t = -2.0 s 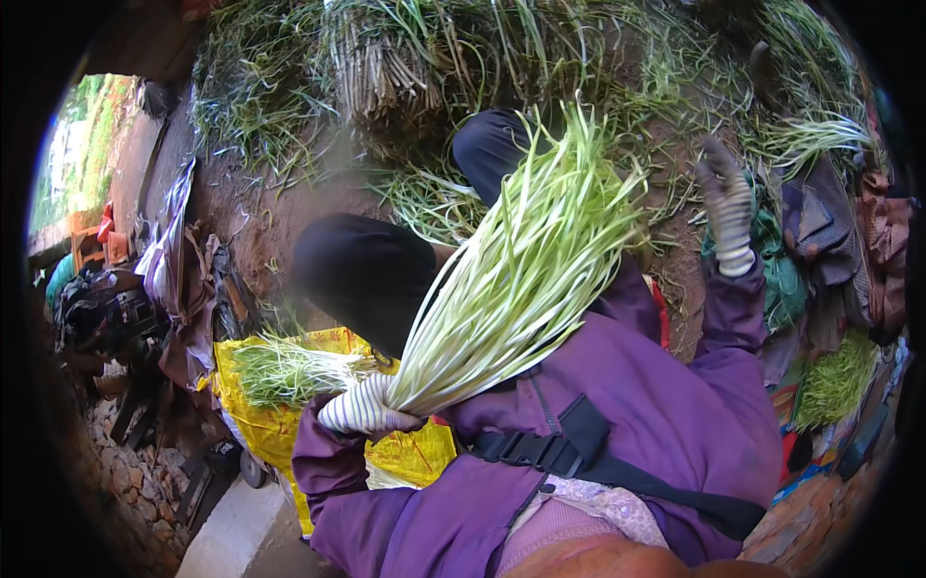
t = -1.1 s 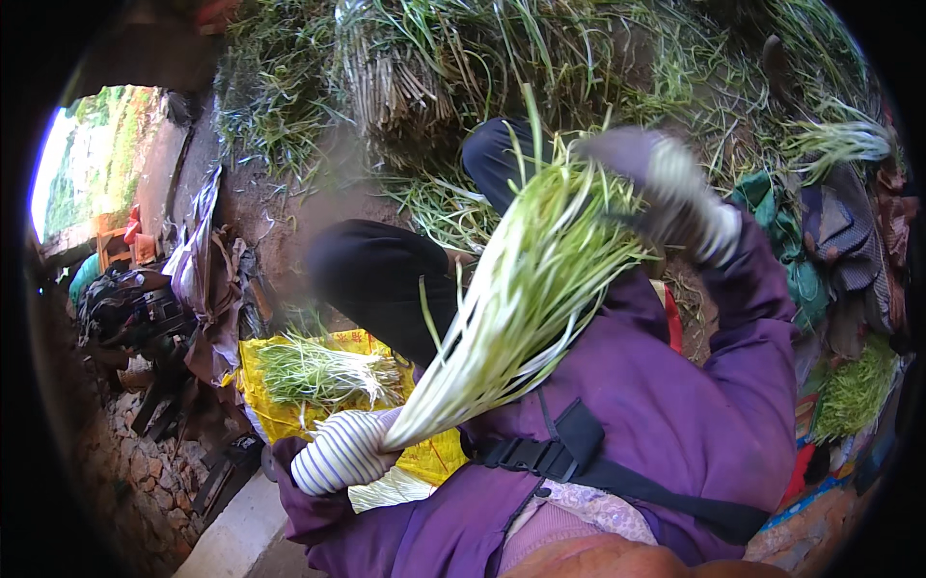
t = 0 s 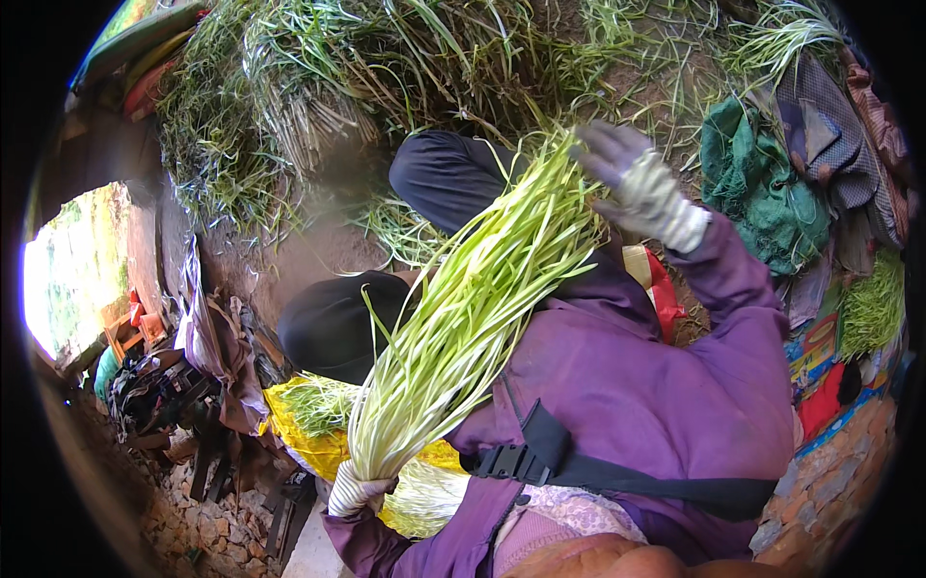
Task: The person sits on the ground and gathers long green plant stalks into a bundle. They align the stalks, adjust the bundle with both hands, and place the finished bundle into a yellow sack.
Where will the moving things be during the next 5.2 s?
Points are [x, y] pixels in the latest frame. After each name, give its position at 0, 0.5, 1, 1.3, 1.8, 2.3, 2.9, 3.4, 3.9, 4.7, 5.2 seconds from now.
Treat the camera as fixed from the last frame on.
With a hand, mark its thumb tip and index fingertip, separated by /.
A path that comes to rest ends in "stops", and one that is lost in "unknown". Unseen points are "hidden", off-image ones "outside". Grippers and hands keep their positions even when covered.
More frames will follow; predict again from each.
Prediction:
bundle of long pale green stalks: [470, 306] [477, 304] [486, 300] [484, 297] [489, 292] [478, 282] [481, 274] [478, 284] [487, 286] stops
left hand: [396, 486]/[388, 460] [421, 479]/[416, 463] [433, 478]/[429, 458] [426, 475]/[421, 454] [440, 465]/[436, 458] [430, 470]/[429, 456] [431, 461]/[430, 441] [430, 465]/[426, 443] [436, 464]/[434, 444] stops
right hand: [598, 200]/[569, 143] [568, 164]/[567, 156] [626, 127]/[630, 122] [604, 231]/[559, 189] [569, 197]/[572, 184] [654, 137]/[662, 132] [559, 171]/[559, 166] [551, 161]/[539, 145] [588, 139]/[599, 139] [534, 155]/[527, 145] [585, 118]/[560, 78]

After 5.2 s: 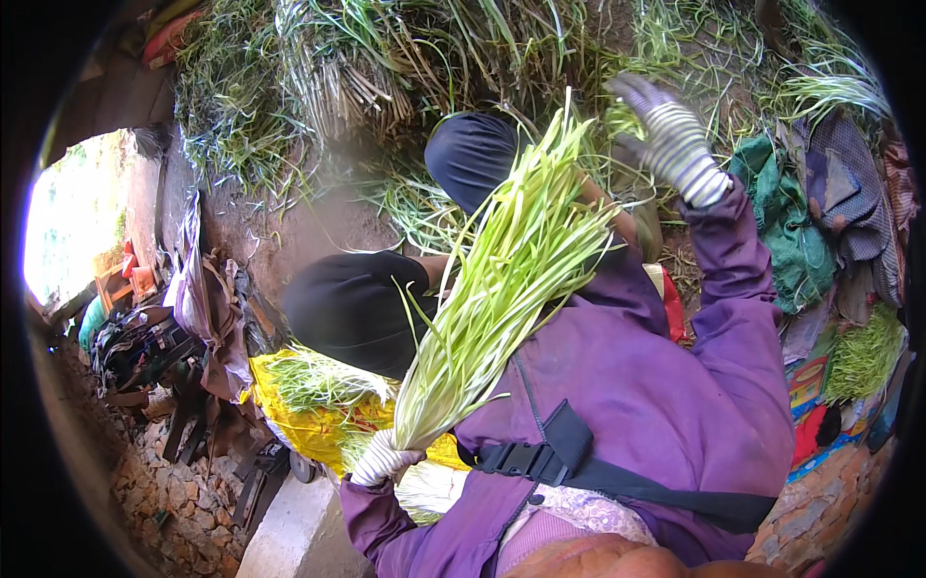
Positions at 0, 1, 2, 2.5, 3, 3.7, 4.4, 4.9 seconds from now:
bundle of long pale green stalks: [499, 286] [503, 287] [481, 269] [451, 277] [490, 251] [490, 248] [483, 254] [482, 253]
left hand: [424, 458]/[422, 442] [431, 450]/[429, 439] [462, 420]/[459, 394] [457, 419]/[446, 377] [474, 397]/[470, 368] [451, 403]/[447, 385] [437, 405]/[442, 379] [439, 403]/[443, 379]
right hand: [626, 131]/[609, 87] [551, 130]/[557, 133] [658, 188]/[658, 158] [573, 272]/[524, 260] [594, 237]/[581, 204] [657, 178]/[644, 171] [587, 203]/[571, 195] [568, 200]/[566, 183]

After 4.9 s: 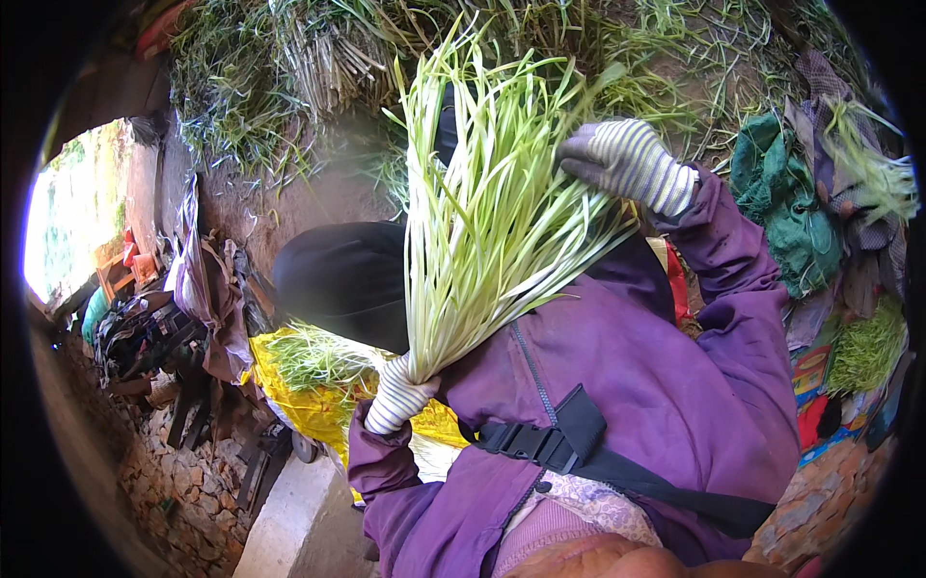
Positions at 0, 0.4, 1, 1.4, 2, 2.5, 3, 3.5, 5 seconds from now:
left hand: [436, 379]/[440, 354] [436, 381]/[441, 354] [435, 383]/[441, 360] [429, 382]/[434, 360] [432, 383]/[438, 366] [434, 380]/[440, 361] [438, 380]/[444, 358] [441, 385]/[438, 366] [460, 377]/[457, 356]
right hand: [568, 167]/[566, 151] [572, 177]/[566, 160] [650, 97]/[661, 95] [602, 180]/[595, 165] [644, 139]/[651, 139] [583, 187]/[581, 169] [580, 158]/[590, 154] [608, 227]/[606, 208] [635, 203]/[645, 196]

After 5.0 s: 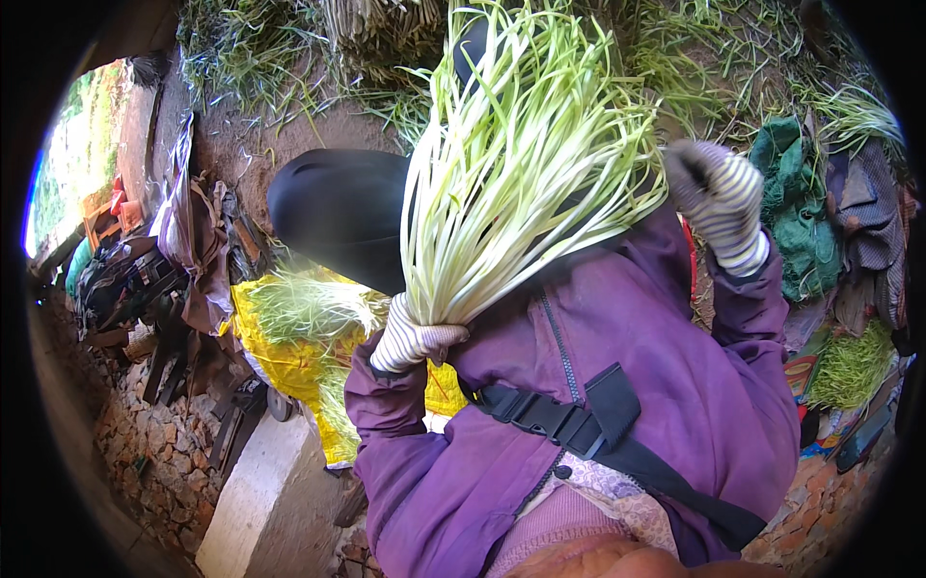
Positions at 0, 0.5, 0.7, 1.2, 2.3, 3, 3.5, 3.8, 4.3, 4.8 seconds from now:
left hand: [464, 330]/[462, 306] [467, 334]/[465, 301] [466, 334]/[463, 296] [468, 329]/[469, 299] [474, 329]/[475, 296] [448, 331]/[447, 303] [418, 333]/[418, 322] [424, 335]/[424, 313] stops
right hand: [672, 164]/[682, 158] [662, 172]/[658, 148] [596, 230]/[589, 208] [581, 236]/[568, 218] [676, 175]/[678, 157] [737, 141]/[729, 113] [667, 190]/[659, 168] [636, 190]/[642, 180] [624, 154]/[633, 148] [647, 178]/[642, 154]

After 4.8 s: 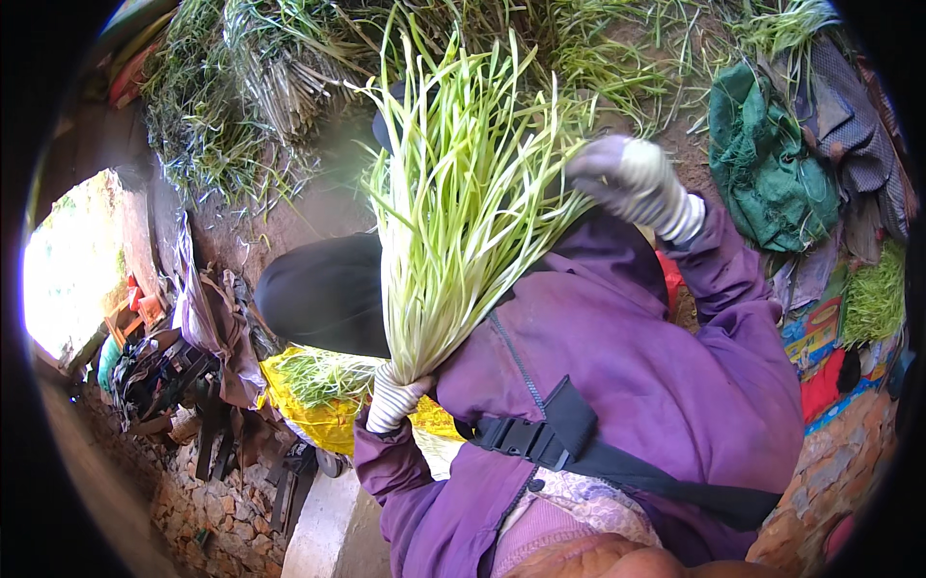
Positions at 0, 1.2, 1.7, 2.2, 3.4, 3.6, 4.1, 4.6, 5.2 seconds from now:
bundle of long pale green stalks: [456, 224] [461, 222] [461, 219] [461, 220] [461, 219] [457, 228] [435, 226] [437, 229] [451, 214]
left hand: [428, 382]/[427, 360] [429, 380]/[429, 363] [433, 378]/[433, 355] [430, 378]/[431, 358] [429, 379]/[431, 360] [436, 382]/[434, 361] [465, 357]/[460, 316] [470, 352]/[464, 315] [479, 341]/[479, 311]
right hand: [586, 191]/[574, 169] [566, 133]/[551, 109] [619, 96]/[635, 93] [560, 125]/[554, 112] [627, 143]/[628, 129] [632, 148]/[632, 134] [497, 281]/[485, 284] [492, 320]/[473, 298] [492, 333]/[491, 311]

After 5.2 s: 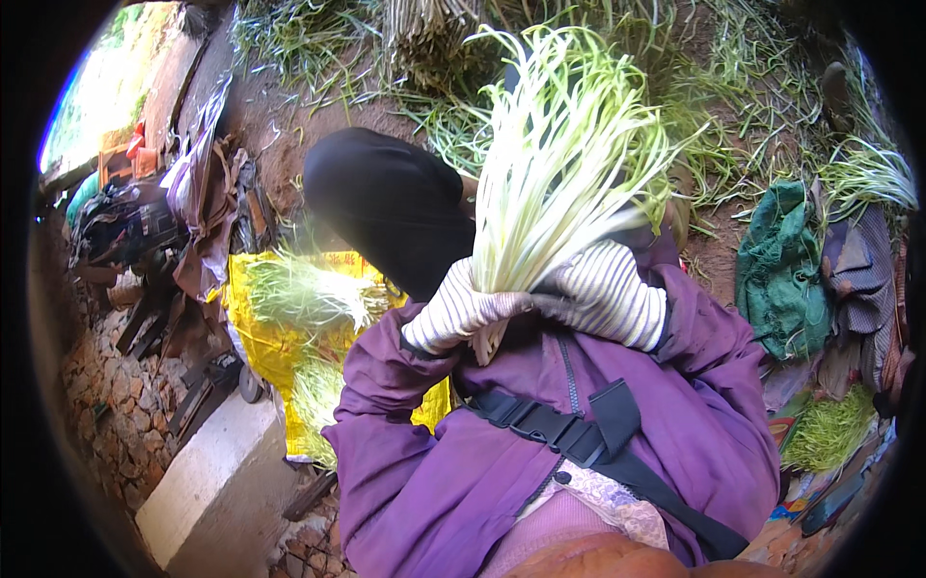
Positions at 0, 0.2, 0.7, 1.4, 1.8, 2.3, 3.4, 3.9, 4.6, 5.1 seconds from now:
bundle of long pale green stalks: [550, 173] [550, 170] [588, 174] [567, 220] [563, 228] [568, 225] [588, 246] [592, 252] stops
left hand: [528, 301]/[530, 275] [518, 303]/[520, 277] [506, 316]/[525, 294] [474, 343]/[490, 311] [472, 341]/[492, 310] [470, 339]/[487, 307] [478, 331]/[496, 295] [481, 329]/[499, 294] [482, 330]/[506, 291] [494, 325]/[520, 285]
right hand: [534, 301]/[538, 281] [546, 294]/[532, 264] [685, 192]/[644, 153] [690, 171]/[691, 152] [606, 162]/[614, 151] [719, 139]/[735, 142] [626, 212]/[629, 191] [614, 195]/[619, 196] [644, 249]/[645, 241] [602, 432]/[613, 412]

